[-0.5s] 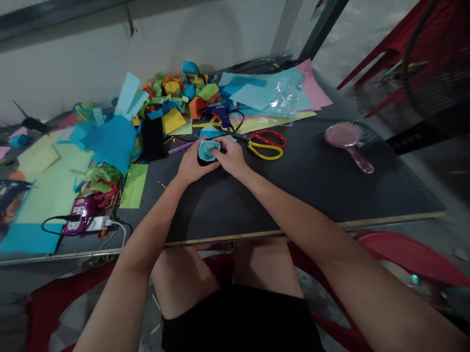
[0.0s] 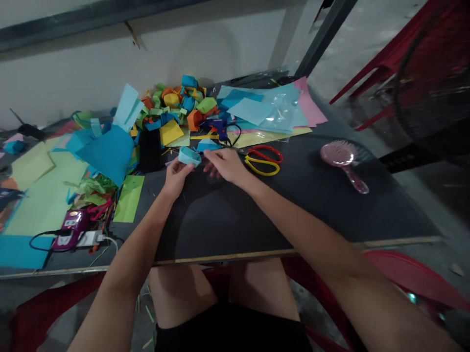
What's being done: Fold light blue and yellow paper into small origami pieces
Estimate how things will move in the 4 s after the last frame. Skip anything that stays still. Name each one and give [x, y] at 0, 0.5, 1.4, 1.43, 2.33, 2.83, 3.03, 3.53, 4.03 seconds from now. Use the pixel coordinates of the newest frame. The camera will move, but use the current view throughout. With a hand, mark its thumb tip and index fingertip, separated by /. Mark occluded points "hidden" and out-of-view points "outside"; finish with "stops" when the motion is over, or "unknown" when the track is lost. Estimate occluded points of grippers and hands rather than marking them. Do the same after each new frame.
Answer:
light blue origami box: [189, 156] [191, 158] [178, 157] [176, 156] [182, 154] [173, 158] [171, 157] [197, 166] [202, 165]
orange origami box: [195, 120] [188, 112] [207, 165] [208, 166] [213, 172] [208, 160] [203, 160] [209, 160] [212, 168]
left hand: [195, 166]/[193, 158] [193, 165]/[194, 158] [172, 156]/[181, 160] [171, 155]/[181, 160] [174, 151]/[188, 153] [159, 150]/[183, 154] [158, 156]/[177, 154] [200, 175]/[198, 154] [200, 176]/[207, 158]
right hand: [200, 149]/[202, 160] [183, 105]/[187, 107] [215, 155]/[210, 159] [217, 154]/[210, 158] [216, 152]/[201, 157] [236, 142]/[212, 147] [235, 141]/[212, 147] [227, 147]/[210, 143] [213, 151]/[200, 154]

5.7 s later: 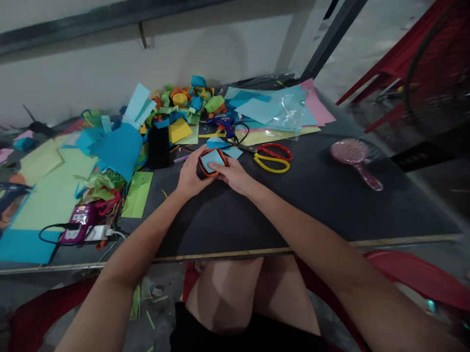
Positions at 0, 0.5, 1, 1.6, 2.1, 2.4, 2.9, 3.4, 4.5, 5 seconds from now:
light blue origami box: [212, 160] [214, 161] [215, 162] [218, 161] [220, 159] [219, 160] [216, 154] [213, 149] [217, 156] [233, 145]
orange origami box: [211, 167] [211, 166] [215, 166] [216, 165] [216, 157] [217, 160] [217, 154] [215, 147] [208, 149] [206, 143]
left hand: [217, 175]/[207, 146] [218, 173]/[214, 150] [218, 173]/[216, 150] [223, 175]/[215, 149] [223, 175]/[217, 149] [224, 175]/[217, 149] [222, 167]/[211, 142] [221, 163]/[208, 143] [217, 163]/[209, 150] [214, 163]/[197, 145]
right hand: [208, 162]/[208, 158] [212, 154]/[214, 159] [212, 155]/[214, 158] [215, 154]/[216, 157] [217, 156]/[216, 154] [217, 155]/[217, 154] [220, 150]/[217, 155] [223, 145]/[226, 163] [215, 166]/[218, 148] [239, 145]/[230, 143]

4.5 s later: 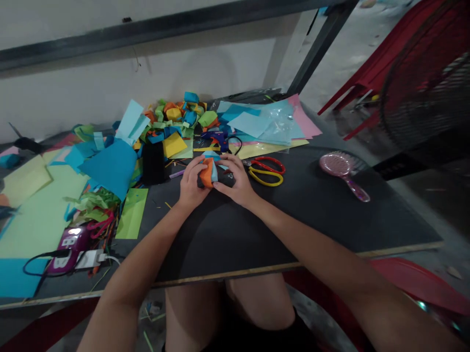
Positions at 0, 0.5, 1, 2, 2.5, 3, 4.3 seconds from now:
light blue origami box: [214, 173] [230, 163] [217, 162] [220, 171] [221, 173] hidden hidden
orange origami box: [206, 173] [201, 171] [204, 175] [210, 183] stops
yellow paper sheet: [174, 145] [174, 145] [174, 145] [158, 112] [145, 87] [199, 165] hidden
left hand: [214, 180]/[206, 167] [212, 180]/[194, 162] unknown
right hand: [212, 184]/[215, 165] [236, 164]/[227, 160] [222, 165]/[221, 158] [223, 178]/[219, 169] [225, 177]/[221, 167] [233, 187]/[209, 173] [221, 205]/[229, 153]

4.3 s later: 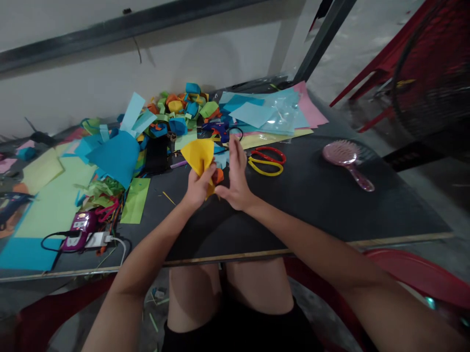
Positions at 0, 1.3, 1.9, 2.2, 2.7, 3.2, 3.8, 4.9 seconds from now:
yellow paper sheet: hidden [228, 167] [216, 182] [216, 180] [225, 169] [225, 163] [228, 168] [219, 197]
right hand: [215, 190]/[224, 141] [235, 147]/[229, 158] [222, 159]/[223, 176] [223, 157]/[219, 169] [234, 147]/[230, 151] [219, 161]/[220, 167] [233, 149]/[227, 157] unknown

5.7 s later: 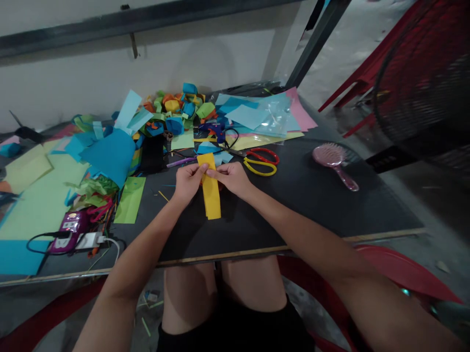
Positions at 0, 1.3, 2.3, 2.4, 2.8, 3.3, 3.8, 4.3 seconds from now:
yellow paper sheet: [210, 187] [203, 159] [205, 153] [206, 153] [213, 148] [218, 161] [226, 174] [216, 156]
left hand: [210, 163]/[205, 176] [206, 165]/[204, 172] [208, 167]/[208, 170] [208, 167]/[209, 169] [213, 169]/[205, 162] [224, 182]/[210, 153] [222, 192]/[221, 169] [205, 170]/[205, 172]
right hand: [204, 177]/[210, 182] [200, 181]/[206, 187] [202, 183]/[211, 192] [204, 181]/[211, 187] [210, 170]/[212, 179] [226, 151]/[225, 154] [251, 131]/[250, 144] [231, 147]/[231, 152]

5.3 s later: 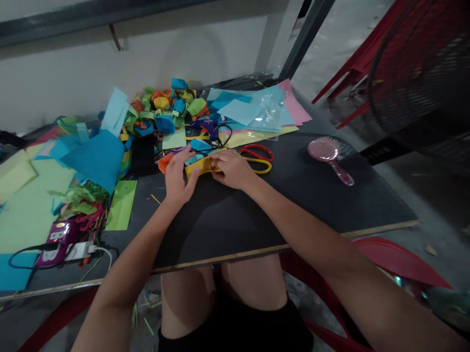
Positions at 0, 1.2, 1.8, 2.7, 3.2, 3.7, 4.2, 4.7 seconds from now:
yellow paper sheet: [203, 165] [211, 167] [204, 174] [207, 175] [207, 176] [207, 173] [207, 173] [214, 184]
left hand: [199, 170]/[196, 155] [205, 180]/[206, 173] [195, 187]/[195, 186] [191, 182]/[190, 185] [197, 190]/[205, 183] [223, 215]/[208, 182] [222, 208]/[195, 184] [208, 191]/[196, 174]
right hand: [213, 173]/[209, 171] [211, 180]/[208, 179] [217, 182]/[212, 183] [216, 174]/[226, 177] [219, 173]/[221, 167] [208, 200]/[197, 183] [231, 191]/[223, 176] [221, 221]/[211, 203]

